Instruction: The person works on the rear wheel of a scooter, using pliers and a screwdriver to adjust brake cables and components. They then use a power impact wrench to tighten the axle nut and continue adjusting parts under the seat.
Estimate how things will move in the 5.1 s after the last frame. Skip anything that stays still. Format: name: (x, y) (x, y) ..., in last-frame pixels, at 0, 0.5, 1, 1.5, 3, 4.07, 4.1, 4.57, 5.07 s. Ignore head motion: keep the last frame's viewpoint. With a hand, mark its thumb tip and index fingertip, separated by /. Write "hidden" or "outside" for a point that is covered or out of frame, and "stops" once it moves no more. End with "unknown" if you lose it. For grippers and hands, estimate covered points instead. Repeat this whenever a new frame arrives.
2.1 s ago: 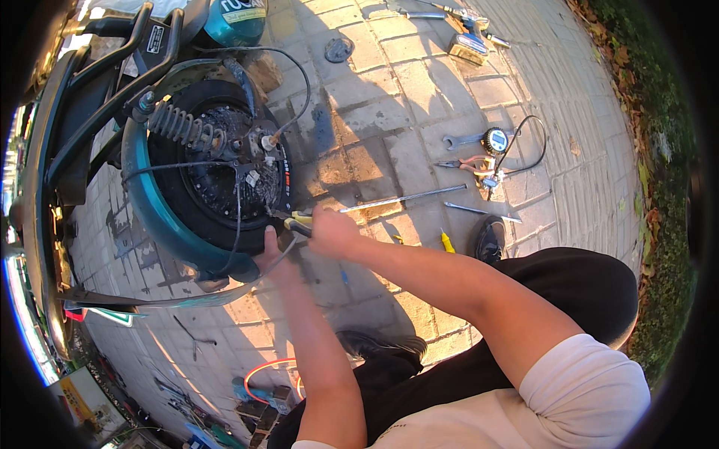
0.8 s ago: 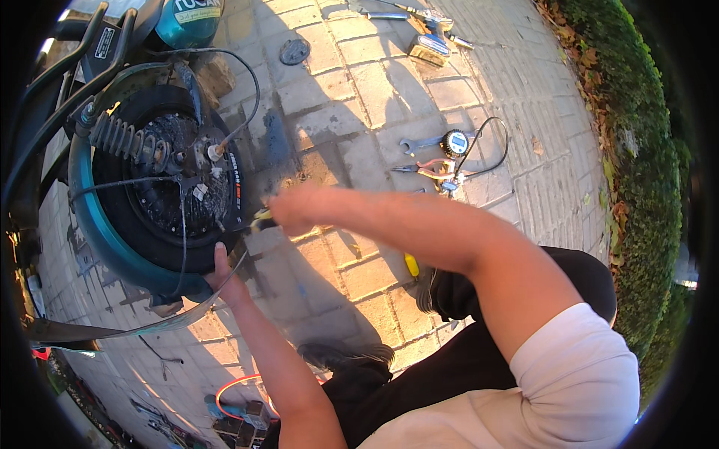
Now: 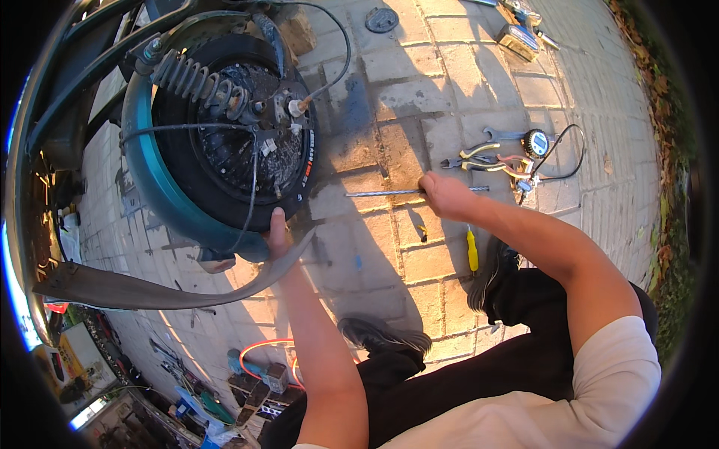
long metal tire lever: (411, 192) (324, 266) (325, 264) (295, 271) (334, 248) (322, 256) (317, 259) (305, 241) (386, 244)
right hand: (423, 199)/(424, 194) (338, 265)/(340, 269) (328, 262)/(326, 282) (305, 268)/(297, 277) (339, 241)/(341, 253) (337, 252)/(344, 261) (333, 252)/(340, 261) (319, 246)/(324, 251) (388, 239)/(400, 243)

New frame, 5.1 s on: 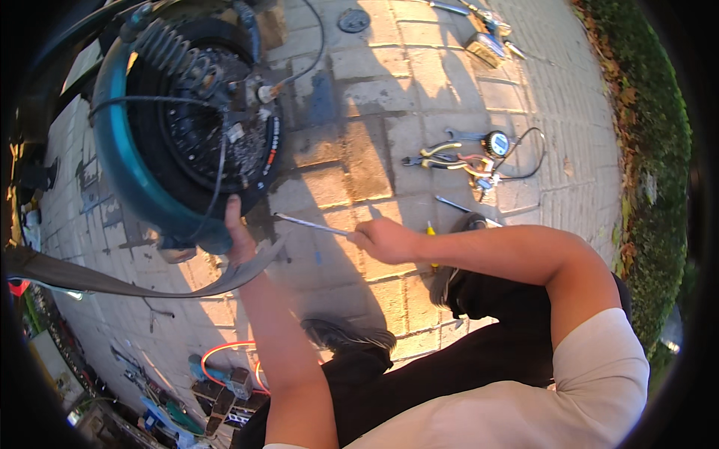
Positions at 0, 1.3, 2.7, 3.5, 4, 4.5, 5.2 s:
long metal tire lever: (351, 235) (418, 202) stops
orange-handled needle-nose pliers: (471, 163) (288, 199) (268, 204) (271, 204) (271, 212) (262, 223) (324, 203)
old bent valve stem: hidden (249, 177) (260, 166) (367, 137) stops
left hand: (233, 197)/(204, 191) (233, 197)/(210, 192) (235, 199)/(232, 193) (228, 196)/(217, 191) (231, 200)/(217, 190) (231, 203)/(219, 192) (231, 198)/(212, 190)
right hand: (350, 232)/(362, 238) (293, 221)/(285, 197) (267, 220)/(262, 222) (277, 229)/(276, 206) (266, 225)/(277, 222) (269, 209)/(270, 236) (334, 201)/(331, 224)

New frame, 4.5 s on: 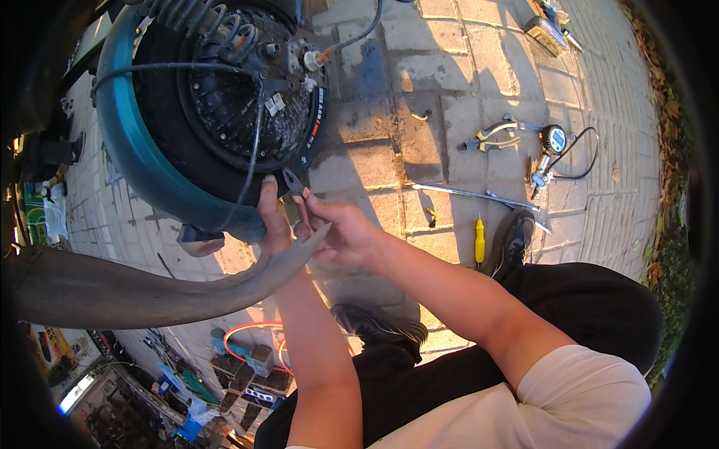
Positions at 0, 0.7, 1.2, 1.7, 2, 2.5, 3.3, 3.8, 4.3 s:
orange-handled needle-nose pliers: (301, 204) (376, 186) (418, 164) (367, 125) (349, 143) (370, 94) (346, 46) (377, 59) (362, 21)
left hand: (267, 181)/(253, 168) (267, 176)/(245, 165) (267, 179)/(247, 170) (273, 178)/(240, 169) (279, 183)/(244, 173) (276, 177)/(248, 171) (261, 184)/(235, 180) (261, 180)/(246, 179) (248, 189)/(238, 192)
right hand: (311, 190)/(310, 220) (385, 186)/(379, 210) (400, 163)/(405, 176) (366, 134)/(377, 134) (352, 154)/(359, 157) (366, 107)/(379, 113) (354, 61)/(356, 63) (380, 73)/(385, 74) (370, 39)/(368, 38)

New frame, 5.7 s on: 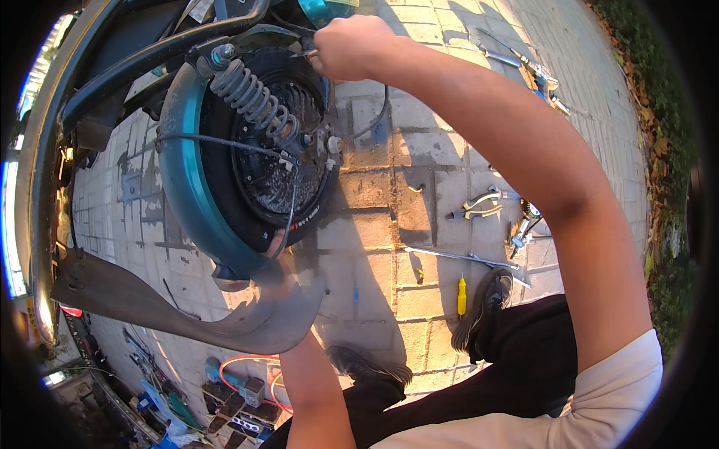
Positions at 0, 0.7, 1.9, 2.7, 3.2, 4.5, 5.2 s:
long metal tire lever: (461, 257) (461, 257) (317, 280) (347, 274) (325, 262) (384, 327) (384, 327)
orange-handled needle-nose pliers: (313, 53) (503, 243) stops
black valve stem with yellow cap: (420, 276) (420, 276) (420, 276) (420, 276) (420, 276) (418, 273) (306, 225)
left hand: (277, 231)/(260, 223) (291, 227)/(262, 216) (286, 228)/(281, 221) (268, 218)/(268, 210) (294, 227)/(285, 217) (279, 227)/(280, 218) (289, 216)/(297, 220)
right hand: (330, 62)/(338, 58) (495, 257)/(501, 244) (311, 263)/(304, 277) (337, 264)/(338, 277) (322, 246)/(312, 264) (419, 291)/(421, 279) (311, 223)/(310, 223)

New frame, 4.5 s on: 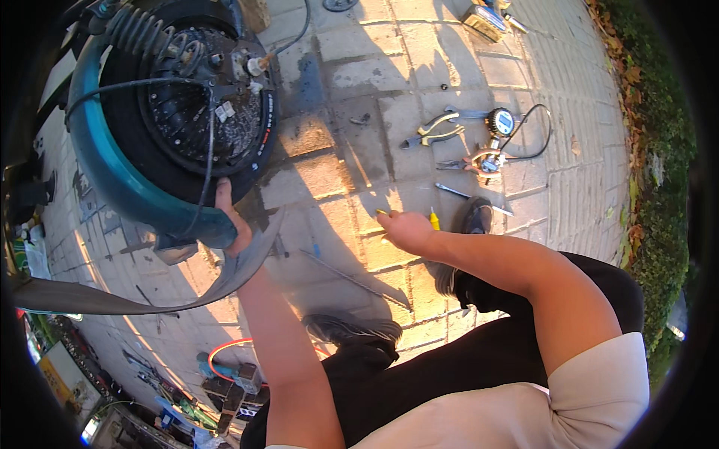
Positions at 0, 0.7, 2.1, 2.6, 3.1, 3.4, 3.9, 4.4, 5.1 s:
black valve stem with yellow cap: (382, 213) (237, 178) (234, 179) hidden hidden hidden hidden hidden hidden
scooter rear wheel: (197, 107) (198, 107) (191, 114) (188, 108) (197, 109) (195, 108) (188, 120) (195, 120) (191, 125)
left hand: (219, 191)/(219, 182) (222, 175)/(234, 179) (228, 198)/(219, 185) (233, 193)/(217, 182) (224, 176)/(195, 193) (222, 173)/(189, 202) (258, 197)/(259, 199) (238, 184)/(222, 198) (226, 190)/(201, 204)
right hand: (389, 235)/(389, 221) (246, 177)/(246, 178) (241, 190)/(243, 186) (365, 185)/(372, 181) (473, 167)/(463, 157) (431, 174)/(422, 165) (403, 201)/(404, 194) (256, 105)/(260, 82) (255, 99)/(260, 80)

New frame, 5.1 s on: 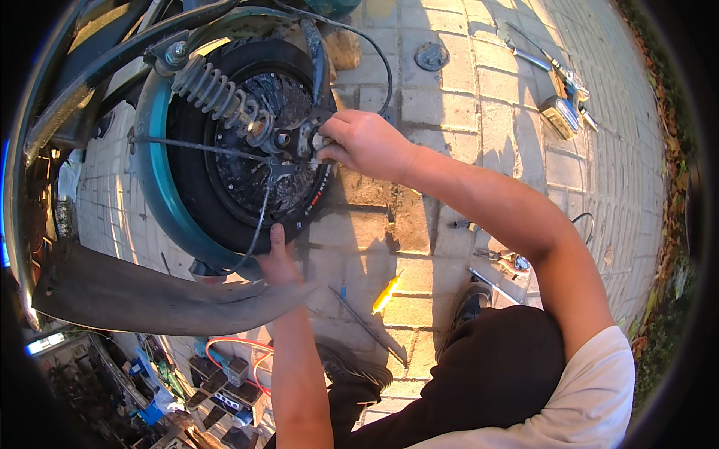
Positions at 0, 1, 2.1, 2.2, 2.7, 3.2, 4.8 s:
open-end steel wrench: (522, 210) (522, 210) (450, 177) (406, 179) (372, 156) (334, 173) (371, 145)
scooter rear wheel: (256, 146) (246, 137) (270, 140) (272, 137) (281, 134) (267, 132) (279, 130)
left hand: (276, 226)/(248, 223) (370, 290)/(366, 274) (273, 221)/(255, 210) (274, 220)/(269, 204) (269, 214)/(278, 202) (271, 213)/(289, 201) (275, 208)/(268, 199)
right hand: (324, 157)/(333, 139) (534, 236)/(537, 238) (444, 187)/(449, 173) (402, 191)/(408, 176) (363, 155)/(364, 136) (331, 168)/(328, 185) (361, 152)/(362, 132)

